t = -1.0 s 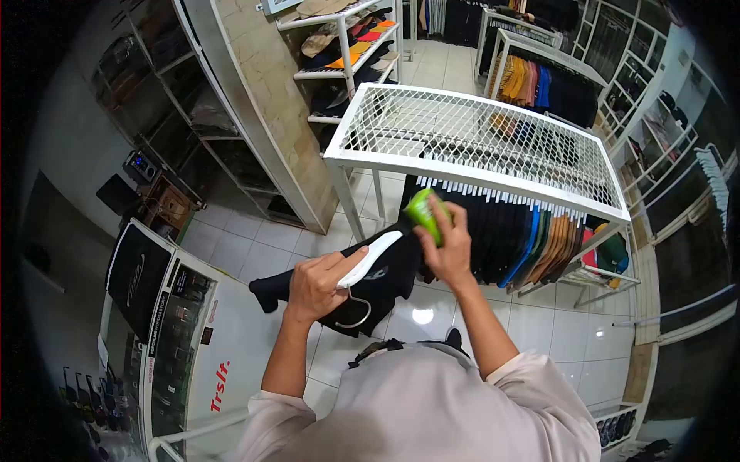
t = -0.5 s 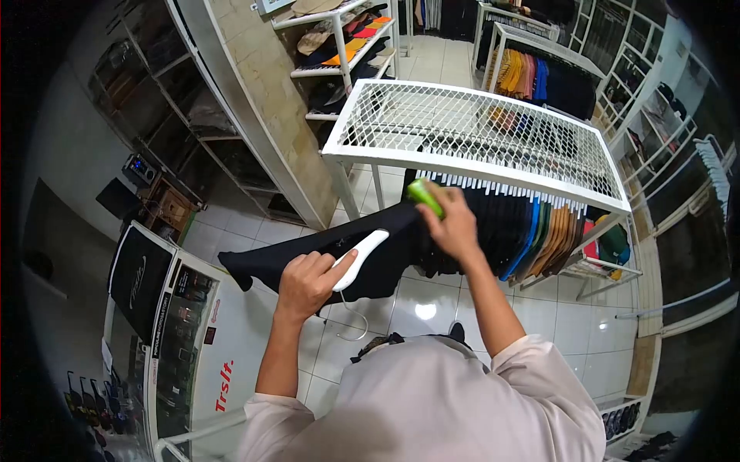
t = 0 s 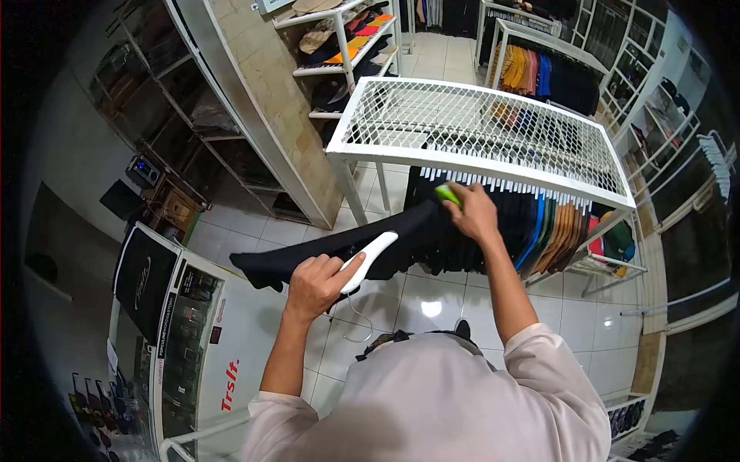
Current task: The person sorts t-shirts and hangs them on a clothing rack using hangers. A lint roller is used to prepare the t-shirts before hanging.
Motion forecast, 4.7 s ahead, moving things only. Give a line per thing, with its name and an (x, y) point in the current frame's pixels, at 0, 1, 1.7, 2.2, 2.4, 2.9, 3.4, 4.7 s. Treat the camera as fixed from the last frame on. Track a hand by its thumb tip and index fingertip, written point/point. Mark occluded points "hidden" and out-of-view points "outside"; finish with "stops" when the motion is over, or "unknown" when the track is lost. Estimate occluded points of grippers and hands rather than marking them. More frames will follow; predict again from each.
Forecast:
green lint brush: (447, 195) (464, 206) (433, 208) (449, 203) (420, 216) (406, 238) (363, 264) (437, 193)
black t-shirt: (353, 252) (373, 277) (367, 273) (369, 271) (356, 283) (354, 297) (345, 290) (351, 278)
white clothes hanger: (361, 263) (330, 245) (333, 243) (324, 247) (332, 246) (332, 252) (309, 239) (297, 259)
left hand: (344, 274)/(362, 254) (340, 245)/(334, 248) (343, 244)/(339, 249) (332, 245)/(327, 246) (340, 248)/(334, 247) (342, 267)/(328, 253) (324, 228)/(311, 228) (307, 265)/(299, 257)
right hand: (443, 202)/(448, 183) (453, 213)/(478, 194) (423, 220)/(448, 191) (440, 211)/(463, 189) (411, 230)/(431, 194) (403, 270)/(396, 225) (362, 294)/(356, 256) (430, 202)/(452, 174)

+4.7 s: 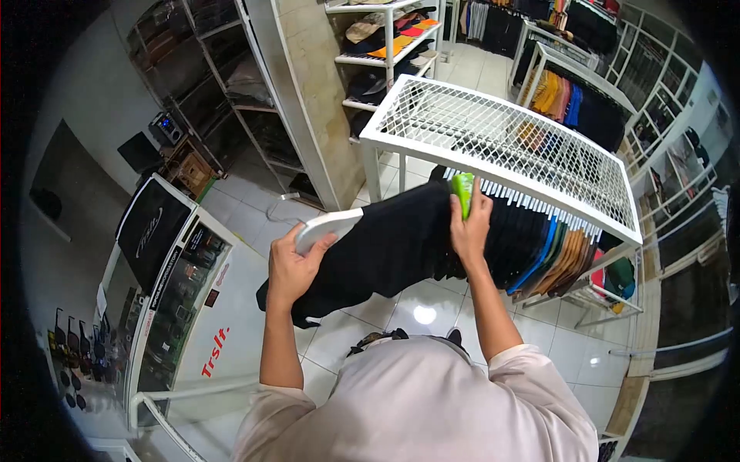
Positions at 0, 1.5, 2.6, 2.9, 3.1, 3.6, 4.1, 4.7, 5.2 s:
green lint brush: (462, 192) (581, 239) (601, 197) stops
black t-shirt: (370, 254) (554, 253) (418, 258) (374, 238) (365, 255) (388, 231) (392, 195) (400, 201) (429, 209)
white clothes hanger: (321, 226) (536, 219) (396, 222) (375, 222) (387, 229) (405, 188) (403, 174) hidden hidden
left hand: (330, 234)/(322, 226) (539, 228)/(528, 221) (403, 225)/(390, 232) (380, 230)/(377, 225) (395, 225)/(392, 218) (407, 201)/(400, 191) (387, 200)/(390, 197) (411, 201)/(405, 181) (435, 213)/(437, 188)
right hand: (454, 199)/(479, 177) (568, 252)/(593, 227) (444, 227)/(447, 206) (398, 243)/(399, 235) (370, 268)/(378, 264) (388, 237)/(395, 232) (391, 197)/(399, 196) (408, 205)/(415, 198) (435, 215)/(445, 200)

